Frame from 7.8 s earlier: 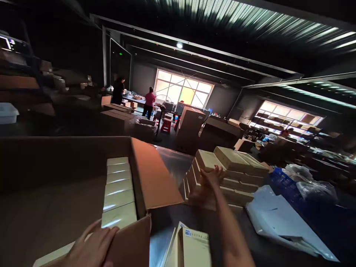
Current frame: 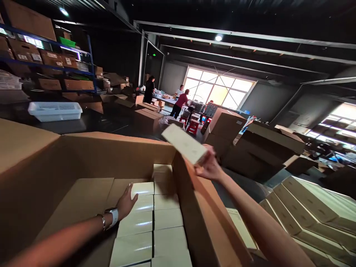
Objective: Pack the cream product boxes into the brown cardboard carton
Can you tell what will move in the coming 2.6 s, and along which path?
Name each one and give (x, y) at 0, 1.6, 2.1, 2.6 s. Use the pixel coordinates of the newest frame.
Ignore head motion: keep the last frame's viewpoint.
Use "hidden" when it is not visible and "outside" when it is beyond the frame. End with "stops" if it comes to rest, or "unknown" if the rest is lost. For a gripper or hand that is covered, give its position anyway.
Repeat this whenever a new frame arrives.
cream product box: (184, 144) hidden (169, 177) (169, 177)
cream product box: (240, 226) hidden (172, 145) (142, 162)

